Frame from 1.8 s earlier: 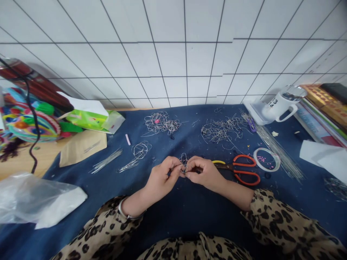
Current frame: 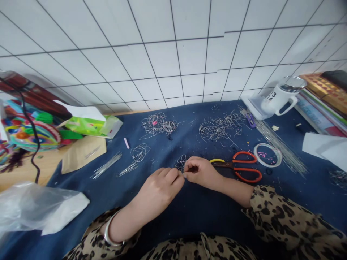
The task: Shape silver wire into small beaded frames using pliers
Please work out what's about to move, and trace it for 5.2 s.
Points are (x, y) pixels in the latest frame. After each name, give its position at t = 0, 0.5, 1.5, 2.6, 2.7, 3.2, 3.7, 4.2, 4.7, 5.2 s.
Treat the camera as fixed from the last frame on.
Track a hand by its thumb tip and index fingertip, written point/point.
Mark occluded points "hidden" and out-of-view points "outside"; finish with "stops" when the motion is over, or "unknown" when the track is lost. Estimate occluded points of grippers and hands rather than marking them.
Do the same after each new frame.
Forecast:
small beaded silver wire frame: (182, 165) (183, 165) (180, 169) (174, 171) (173, 170) (174, 171) (171, 173) (171, 170) (170, 169) (176, 170)
yellow-handled pliers: (216, 163) (216, 163) (216, 163) (216, 163) (216, 163) (208, 172) (203, 167) (193, 160) (179, 164) (187, 160)
left hand: (178, 181)/(180, 181) (180, 170)/(184, 170) (177, 166)/(177, 170) (167, 163)/(169, 166) (167, 163)/(168, 166) (168, 163)/(169, 167) (166, 164)/(167, 168) (165, 161)/(164, 166) (168, 161)/(167, 165) (169, 158)/(172, 163)
right hand: (185, 174)/(187, 175) (186, 173)/(187, 173) (186, 169)/(186, 167) (192, 171)/(191, 165) (204, 175)/(201, 164) (214, 183)/(210, 163) (205, 171)/(206, 165) (185, 171)/(185, 163) (173, 173)/(176, 172) (178, 166)/(180, 166)

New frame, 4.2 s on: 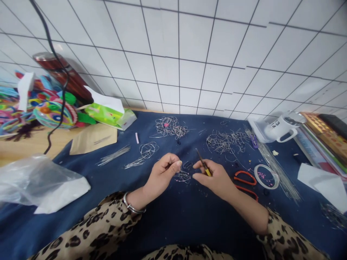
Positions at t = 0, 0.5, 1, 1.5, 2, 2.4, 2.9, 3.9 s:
yellow-handled pliers: (205, 167) (193, 168) (201, 165) (201, 164) (202, 165) (202, 164) (198, 168) (202, 164)
left hand: (180, 162)/(178, 167) (182, 164)/(180, 167) (184, 161)/(185, 166) (183, 162)/(182, 168) (183, 161)/(185, 166) (182, 160)/(183, 167) (184, 162)/(184, 169) (188, 167)/(186, 168)
right hand: (196, 176)/(196, 168) (185, 176)/(188, 175) (191, 170)/(192, 171) (193, 168)/(192, 170) (193, 167)/(192, 170) (192, 168)/(192, 171) (190, 173)/(191, 175) (192, 168)/(193, 169)

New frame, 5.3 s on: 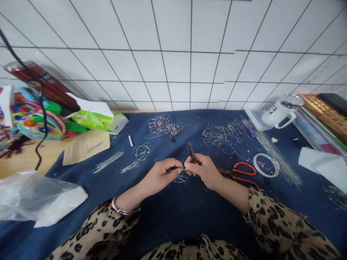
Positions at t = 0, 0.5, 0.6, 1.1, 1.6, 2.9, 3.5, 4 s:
small beaded silver wire frame: (182, 174) (183, 173) (183, 172) (182, 172) (177, 169) (174, 163) stops
left hand: (180, 169)/(184, 172) (180, 171)/(182, 173) (180, 169)/(182, 172) (182, 170)/(183, 171) (179, 164)/(179, 166) (173, 160)/(175, 162) stops

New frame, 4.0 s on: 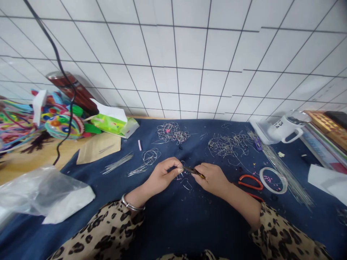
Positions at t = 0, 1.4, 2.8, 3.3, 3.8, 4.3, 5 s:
small beaded silver wire frame: (182, 173) (183, 173) (184, 172) (184, 172) (184, 171) (184, 173) (179, 165)
left hand: (182, 169)/(182, 171) (181, 170)/(180, 172) (181, 170)/(180, 173) (182, 169)/(181, 171) (183, 167)/(182, 168) (183, 169)/(181, 171) (179, 162)/(178, 162)

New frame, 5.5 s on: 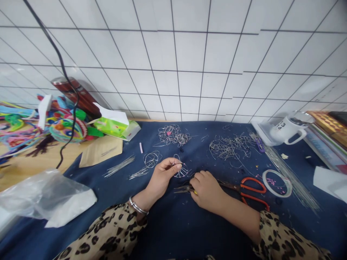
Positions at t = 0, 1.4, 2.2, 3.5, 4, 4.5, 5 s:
small beaded silver wire frame: (181, 168) (180, 167) (181, 170) (188, 177) (187, 180) (188, 179) (185, 177)
yellow-handled pliers: (191, 189) (190, 193) (205, 169) (201, 177) (202, 175) (202, 172) (201, 175)
left hand: (181, 166)/(180, 163) (181, 165)/(179, 164) (183, 167)/(179, 162) (188, 175)/(189, 169) (186, 172)/(187, 172) (187, 172)/(186, 171) (184, 168)/(184, 166)
right hand: (192, 190)/(194, 187) (195, 190)/(194, 190) (199, 175)/(198, 176) (195, 180)/(195, 182) (196, 178)/(196, 180) (196, 176)/(195, 179) (195, 179)/(194, 181)

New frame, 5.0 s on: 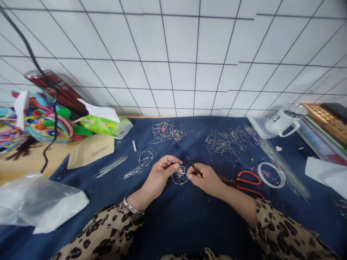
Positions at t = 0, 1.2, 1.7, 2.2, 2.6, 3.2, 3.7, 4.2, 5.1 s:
small beaded silver wire frame: (180, 174) (181, 173) (180, 177) (178, 181) (181, 185) (185, 179) (186, 180) (187, 181) (186, 176)
yellow-handled pliers: (197, 171) (197, 169) (195, 172) (196, 170) (194, 174) (199, 168) (199, 170) (198, 170) (201, 166)
left hand: (179, 164)/(180, 163) (179, 166)/(179, 167) (179, 168)/(181, 168) (178, 172)/(180, 173) (182, 176)/(183, 177) (183, 177)/(182, 175) (184, 179)/(182, 176) (184, 181)/(183, 176) (181, 176)/(181, 177)
right hand: (191, 175)/(190, 177) (191, 175)/(190, 177) (192, 180)/(191, 182) (189, 178)/(190, 178) (188, 182)/(190, 182) (192, 174)/(191, 174) (193, 174)/(191, 174) (192, 173)/(189, 171) (192, 173)/(190, 169)

